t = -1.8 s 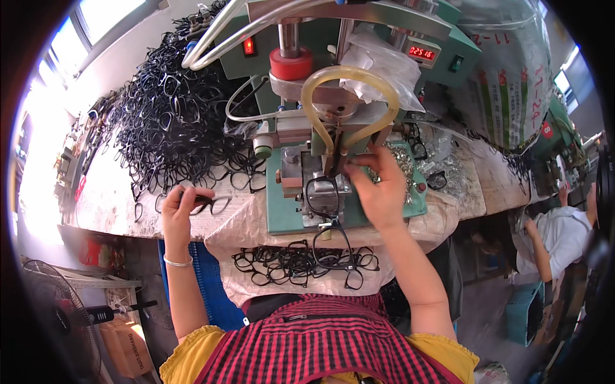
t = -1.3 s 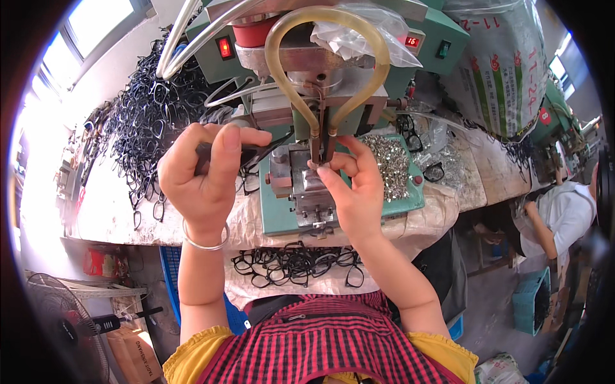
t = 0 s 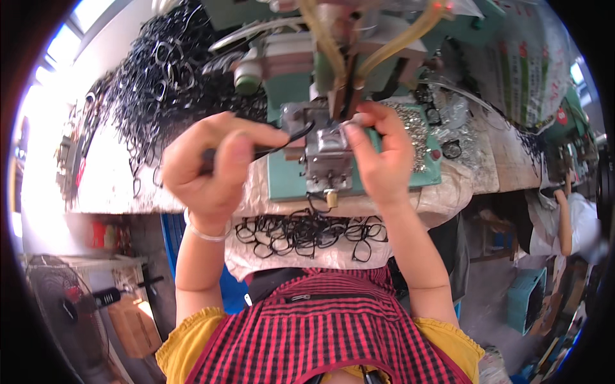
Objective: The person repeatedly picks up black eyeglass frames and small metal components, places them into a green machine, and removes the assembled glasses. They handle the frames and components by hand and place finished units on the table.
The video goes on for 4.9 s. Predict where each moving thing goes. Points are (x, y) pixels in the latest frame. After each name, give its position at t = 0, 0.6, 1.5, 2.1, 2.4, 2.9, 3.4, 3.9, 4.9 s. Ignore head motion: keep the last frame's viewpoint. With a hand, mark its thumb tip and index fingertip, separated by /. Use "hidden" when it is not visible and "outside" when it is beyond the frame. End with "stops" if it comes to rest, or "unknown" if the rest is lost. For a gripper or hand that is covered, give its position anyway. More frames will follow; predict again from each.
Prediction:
black eyeglass frame: (261, 150) (331, 171) (335, 189) (335, 189) (335, 189) (335, 189) hidden hidden hidden
black eyeglass frame: hidden hidden hidden hidden hidden hidden hidden (240, 150) (339, 180)
small pile of black eyeglass frames: (309, 235) (304, 235) (299, 235) (335, 237) stops
left hand: (250, 124)/(244, 153) (363, 210)/(333, 212) (243, 226)/(232, 230) (265, 220)/(259, 226) (268, 228)/(262, 230) (239, 148)/(254, 158) (312, 150)/(309, 141) (237, 161)/(237, 155) (320, 209)/(337, 200)
right hand: (352, 129)/(359, 109) (388, 148)/(389, 129) (422, 137)/(421, 131) (418, 147)/(419, 140) (385, 145)/(384, 137) (346, 130)/(357, 107) (421, 147)/(413, 137) (425, 156)/(427, 148) (404, 127)/(404, 120)

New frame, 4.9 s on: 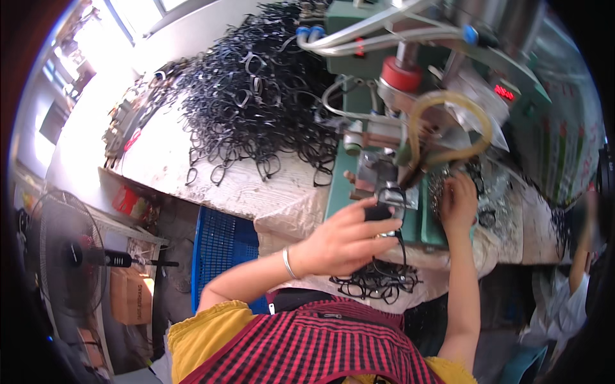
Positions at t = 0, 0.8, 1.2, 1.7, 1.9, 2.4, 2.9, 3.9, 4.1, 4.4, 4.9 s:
black eyeglass frame: hidden hidden (293, 174) (335, 153) (381, 249) (395, 229) (392, 230) (392, 230) (392, 230) hidden hidden
black eyeglass frame: hidden hidden hidden hidden hidden hidden hidden (295, 188) (304, 163) (336, 175) (387, 232)
left hand: (369, 247)/(386, 242) (269, 155)/(278, 148) (292, 159)/(292, 144) (325, 126)/(331, 96) (370, 196)/(383, 222) (390, 205)/(402, 227) (297, 178)/(298, 174) (288, 174)/(287, 175) (298, 167)/(306, 157) (345, 184)/(353, 182) (378, 240)/(395, 234)
right hand: (449, 189)/(450, 182) (467, 233)/(470, 228) (415, 186)/(420, 177) (403, 186)/(418, 164) (417, 199)/(422, 182) (433, 189)/(437, 183) (451, 199)/(454, 197) (411, 186)/(421, 177) (403, 185)/(419, 170) (412, 197)/(424, 174) (435, 201)/(438, 197)

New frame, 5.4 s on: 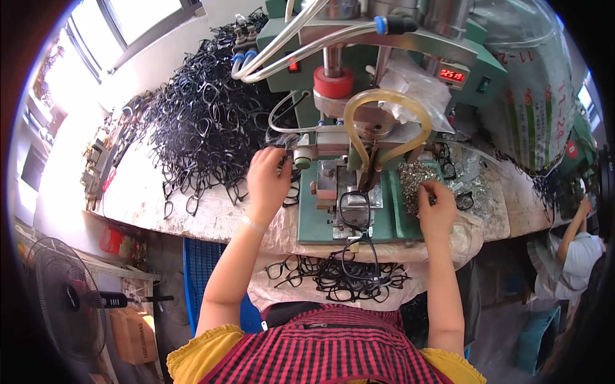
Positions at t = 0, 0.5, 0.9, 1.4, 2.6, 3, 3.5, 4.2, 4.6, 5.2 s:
black eyeglass frame: hidden (266, 160) (264, 181) (282, 159) (356, 236) (356, 236) (356, 236) hidden hidden hidden
black eyeglass frame: hidden hidden hidden hidden hidden (282, 189) (256, 193) (340, 228) (363, 230) (360, 233)
left hand: (283, 164)/(281, 158) (259, 157)/(263, 154) (250, 169)/(256, 172) (281, 164)/(282, 158) (277, 182)/(282, 173) (277, 190)/(284, 178) (254, 185)/(261, 177) (343, 234)/(351, 229) (351, 243)/(365, 236) (279, 153)/(279, 152)
right hand: (422, 188)/(424, 185) (444, 222)/(447, 215) (378, 187)/(383, 178) (360, 190)/(375, 169) (420, 190)/(420, 185) (444, 230)/(445, 224) (374, 187)/(385, 169) (404, 198)/(407, 186) (419, 199)/(421, 194) (409, 193)/(409, 187)

